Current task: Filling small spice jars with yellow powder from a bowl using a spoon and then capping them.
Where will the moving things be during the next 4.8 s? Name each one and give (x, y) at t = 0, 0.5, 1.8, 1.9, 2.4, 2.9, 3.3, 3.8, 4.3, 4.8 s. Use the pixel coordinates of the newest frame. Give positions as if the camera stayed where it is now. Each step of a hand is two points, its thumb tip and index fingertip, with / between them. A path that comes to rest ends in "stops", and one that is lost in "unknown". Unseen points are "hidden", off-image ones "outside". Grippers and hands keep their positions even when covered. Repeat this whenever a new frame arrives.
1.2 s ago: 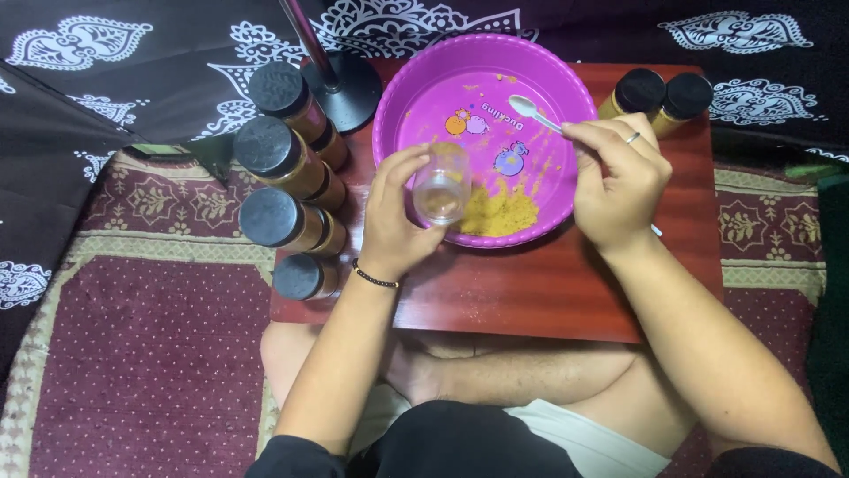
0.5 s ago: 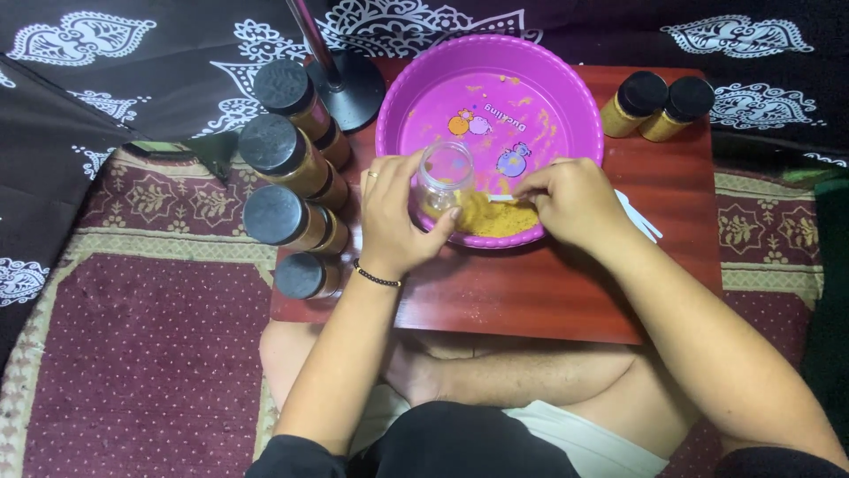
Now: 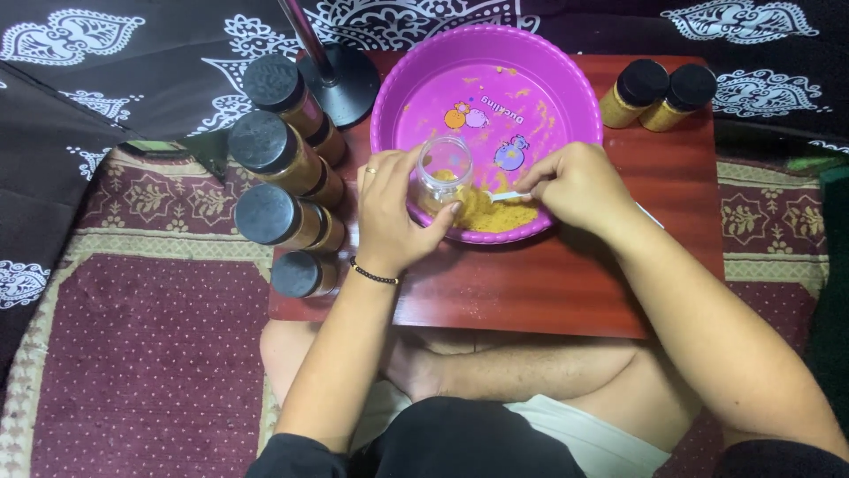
small white plastic spoon: (509, 197) (526, 167) (482, 160) (482, 161) (479, 161) (555, 146) (570, 164) (586, 169) (579, 167) (576, 164)
right hand: (537, 193)/(520, 193) (568, 161)/(549, 154) (537, 155)/(509, 162) (537, 154)/(509, 163) (537, 142)/(505, 163) (584, 153)/(571, 148) (593, 162)/(581, 166) (605, 178)/(590, 177) (601, 176)/(586, 175) (596, 174)/(583, 173)

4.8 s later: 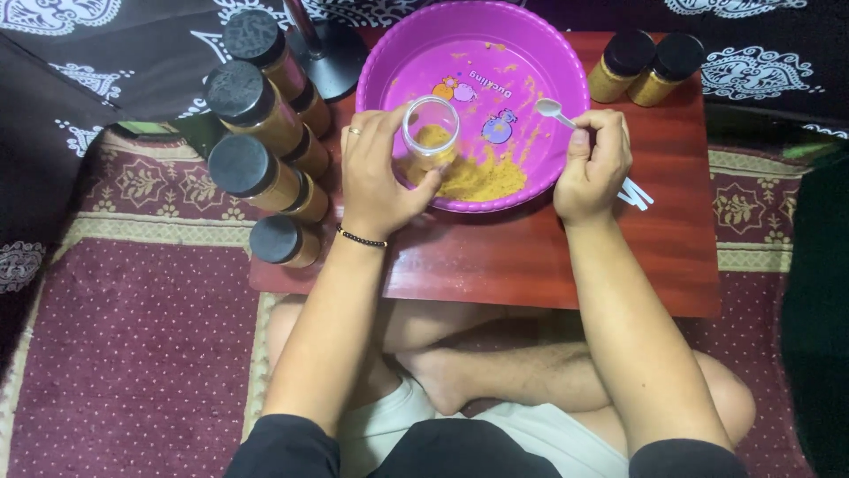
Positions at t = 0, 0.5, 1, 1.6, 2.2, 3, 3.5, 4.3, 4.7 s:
small clear spice jar: (428, 138) (429, 138) (425, 137) (425, 137) (427, 137) (429, 134) (432, 128) (448, 88) (452, 88)
small white plastic spoon: (561, 117) (561, 115) (551, 116) (531, 119) (524, 127) (518, 146) (498, 168) (496, 151) (500, 154)
left hand: (441, 166)/(414, 106) (440, 167)/(413, 102) (440, 167)/(410, 102) (443, 169)/(413, 105) (443, 165)/(411, 106) (446, 166)/(415, 102) (448, 159)/(415, 95) (448, 133)/(428, 48) (457, 127)/(436, 51)
right hand: (582, 125)/(569, 128) (576, 130)/(567, 130) (567, 129)/(559, 130) (557, 127)/(545, 130) (554, 132)/(542, 132) (546, 148)/(528, 149) (521, 166)/(508, 165) (522, 151)/(514, 151) (527, 147)/(510, 152)

